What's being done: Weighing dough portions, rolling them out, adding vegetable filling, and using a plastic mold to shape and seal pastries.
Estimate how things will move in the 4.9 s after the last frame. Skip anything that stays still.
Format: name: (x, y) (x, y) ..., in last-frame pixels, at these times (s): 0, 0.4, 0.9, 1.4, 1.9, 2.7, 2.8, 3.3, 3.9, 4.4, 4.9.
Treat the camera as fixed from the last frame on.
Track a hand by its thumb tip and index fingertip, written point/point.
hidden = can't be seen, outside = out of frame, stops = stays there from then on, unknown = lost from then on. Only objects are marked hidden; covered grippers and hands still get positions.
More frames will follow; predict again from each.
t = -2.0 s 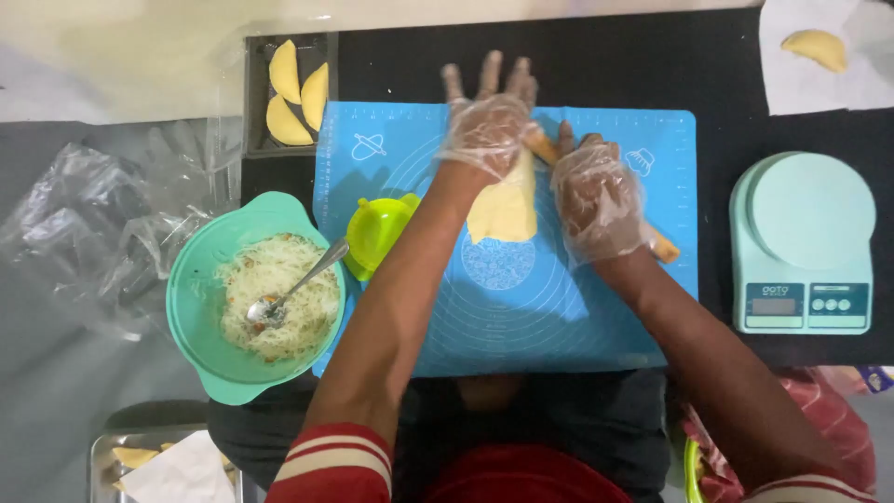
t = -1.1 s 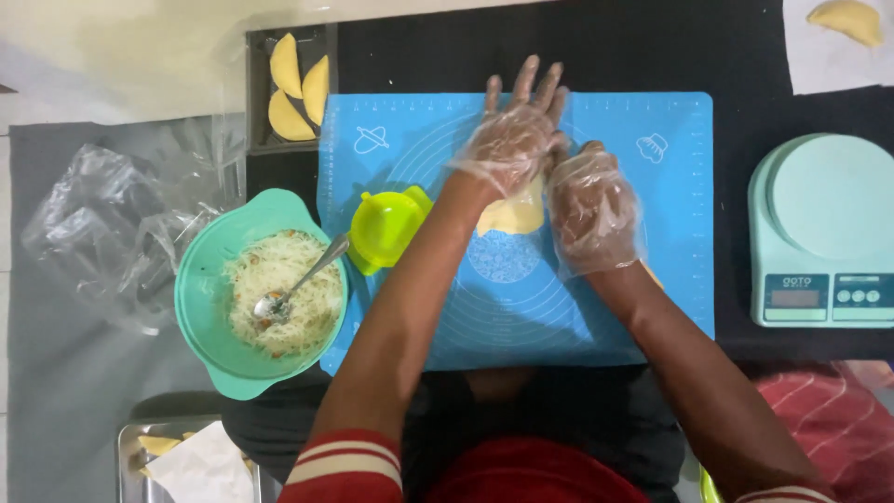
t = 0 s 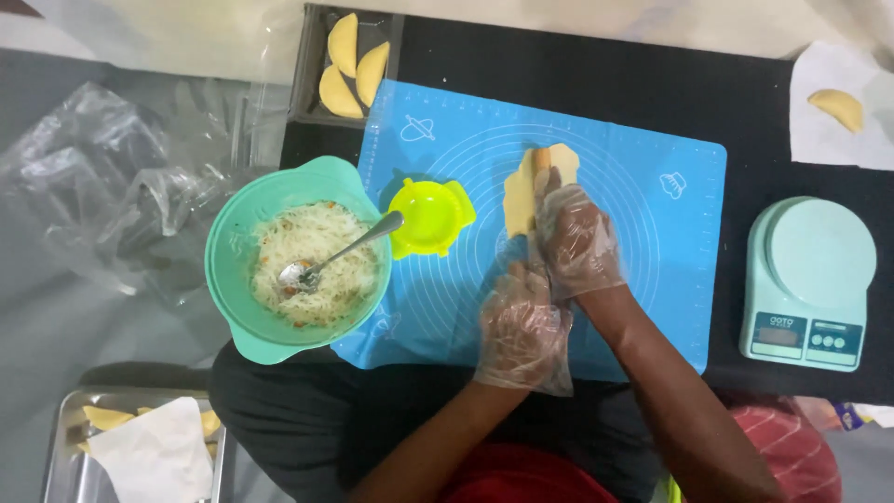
wooden rolling pin: (548, 254) (528, 253) (510, 246) (530, 249) (519, 242) (529, 252) (522, 253) (520, 240) (581, 183) (587, 192) (575, 227)
lime green plastic pastry mold: (427, 217) (427, 217) (427, 217) (427, 217) (427, 217) (427, 217) (427, 217) (427, 217) (417, 177) (436, 175) (436, 175)
left hand: (573, 303)/(543, 268) (544, 300)/(515, 277) (534, 302)/(506, 288) (537, 300)/(513, 302) (504, 301)/(493, 255) (519, 317)/(506, 272) (509, 312)/(500, 273) (489, 279)/(488, 246) (443, 198)/(459, 159) (520, 160)/(524, 107) (519, 214)/(514, 166)
right hand: (537, 205)/(546, 183) (525, 201)/(534, 184) (519, 178)/(520, 135) (577, 152)/(579, 139) (503, 155)/(491, 107) (491, 189)/(497, 124) (483, 183)/(488, 122) (563, 130)/(566, 85) (594, 166)/(626, 179) (592, 162)/(603, 116) (566, 234)/(593, 181)

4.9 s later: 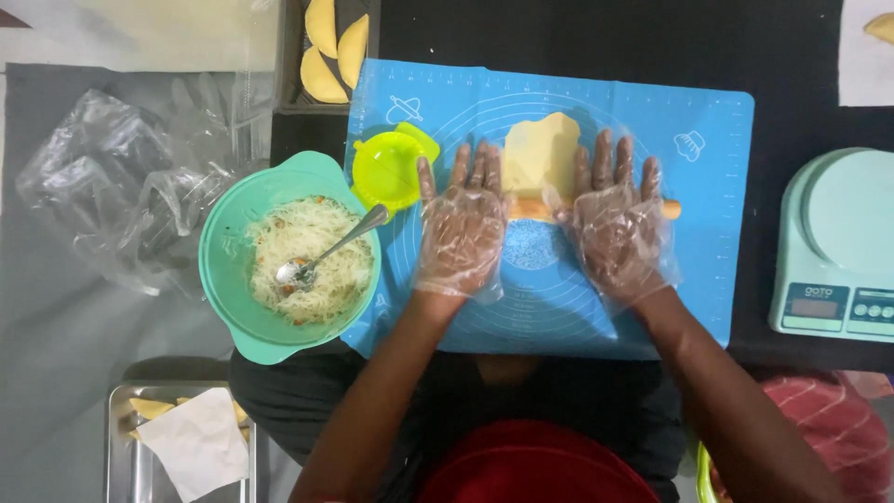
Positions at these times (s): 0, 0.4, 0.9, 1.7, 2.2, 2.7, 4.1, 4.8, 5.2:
wooden rolling pin: (566, 208) (564, 251) (583, 180) (579, 240) (600, 203) (579, 239) (521, 306) (539, 298) (512, 301)
left hand: (504, 201)/(493, 149) (506, 257)/(485, 199) (508, 152)/(499, 97) (516, 238)/(499, 184) (523, 166)/(512, 118) (519, 231)/(514, 175) (555, 409)/(555, 392) (558, 411)/(556, 397) (537, 407)/(537, 384)
right hand: (557, 216)/(582, 154) (572, 253)/(572, 230) (557, 177)/(563, 152) (517, 265)/(542, 233) (557, 192)/(569, 206) (550, 247)/(546, 215) (464, 222)/(479, 157) (518, 188)/(550, 119) (422, 225)/(451, 146)

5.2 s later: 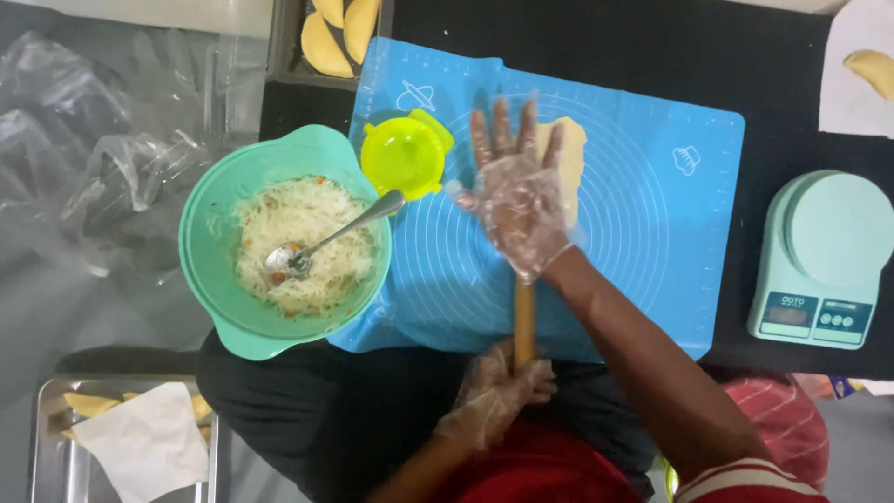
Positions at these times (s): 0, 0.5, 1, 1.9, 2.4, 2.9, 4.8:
wooden rolling pin: (525, 265) (494, 267) (526, 265) (442, 274) (528, 253) (487, 263) (550, 225)
left hand: (544, 370)/(541, 349) (503, 365)/(502, 356) (531, 357)/(530, 342) (458, 347)/(458, 346) (528, 311)/(530, 316) (496, 341)/(486, 335) (544, 162)/(547, 126)
right hand: (440, 184)/(474, 105) (443, 164)/(470, 81) (455, 185)/(484, 99) (556, 185)/(571, 168) (524, 200)/(543, 142) (404, 208)/(412, 124) (602, 215)/(612, 208)

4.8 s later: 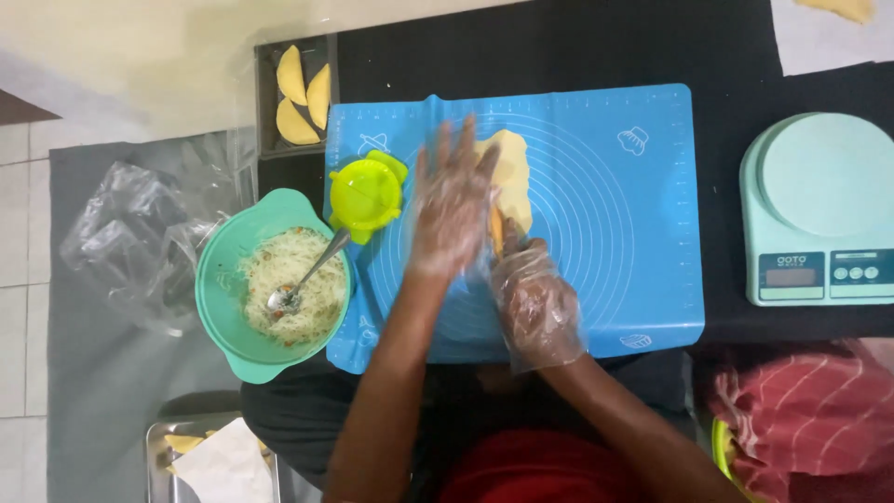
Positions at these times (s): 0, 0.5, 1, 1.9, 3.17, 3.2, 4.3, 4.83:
wooden rolling pin: (503, 254) (580, 245) (644, 209) stops
flattened sheet of dough: (500, 186) (500, 186) (500, 186) (501, 190) (496, 170) (496, 170) (516, 122) (510, 211)
left hand: (495, 193)/(493, 158) (635, 154)/(656, 96) (474, 263)/(475, 236) (473, 262)/(479, 245) (473, 211)/(479, 203) (472, 209)/(478, 202) (450, 137)/(455, 119) (453, 193)/(453, 164)
right hand: (540, 242)/(552, 234) (607, 253)/(609, 215) (543, 263)/(554, 242) (529, 259)/(523, 241) (505, 156)/(522, 168) (507, 155)/(518, 164) (534, 74)/(521, 71) (536, 148)/(539, 134)

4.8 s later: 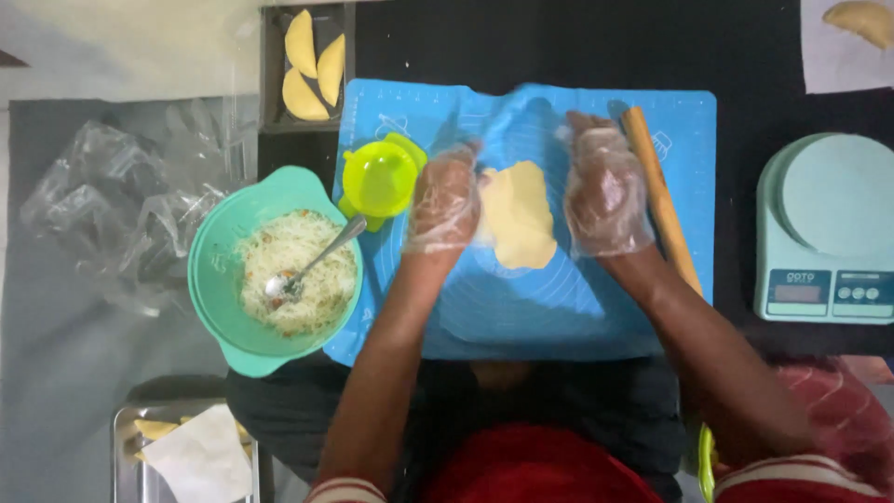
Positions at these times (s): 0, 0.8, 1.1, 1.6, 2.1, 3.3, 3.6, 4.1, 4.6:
wooden rolling pin: (664, 210) (567, 265) (553, 248) (587, 238) (560, 250) (617, 219) (612, 244) (587, 294) (616, 226)
left hand: (480, 185)/(482, 156) (464, 222)/(479, 170) (558, 153)/(570, 106) (623, 127)/(644, 64) (568, 140)/(575, 97) (549, 181)/(561, 139) (544, 225)/(550, 173) (509, 283)/(522, 231) (528, 228)/(542, 181)
right hand: (571, 143)/(573, 130) (594, 252)/(583, 225) (556, 239)/(581, 249) (592, 265)/(600, 212) (602, 259)/(594, 226) (622, 234)/(615, 202) (602, 250)/(598, 231) (598, 285)/(593, 250) (611, 223)/(601, 215)

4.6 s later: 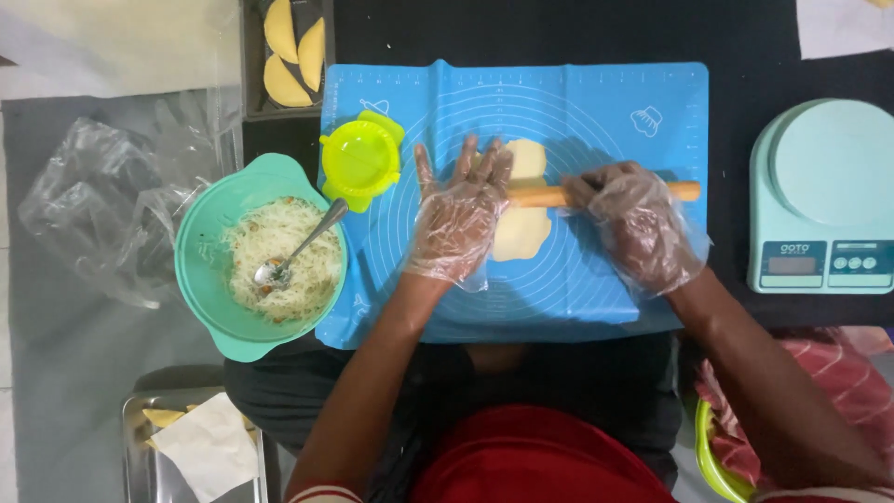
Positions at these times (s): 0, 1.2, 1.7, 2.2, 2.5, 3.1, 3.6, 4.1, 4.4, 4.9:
wooden rolling pin: (587, 194) (598, 199) (603, 132) (613, 147) (609, 151) (617, 141) (559, 235) (534, 286) (558, 251) (537, 283)
left hand: (499, 203)/(510, 154) (519, 215)/(501, 151) (530, 119)/(499, 65) (511, 156)/(491, 92) (533, 180)/(514, 119) (523, 112)/(495, 51) (483, 221)/(481, 175) (461, 271)/(453, 219) (485, 221)/(482, 161) (463, 253)/(464, 204)
right hand: (583, 192)/(575, 185) (582, 198)/(581, 180) (570, 141)/(547, 100) (577, 148)/(573, 131) (570, 155)/(553, 120) (564, 121)/(577, 152) (504, 200)/(531, 205) (485, 257)/(507, 255) (513, 233)/(530, 234) (494, 259)/(505, 264)

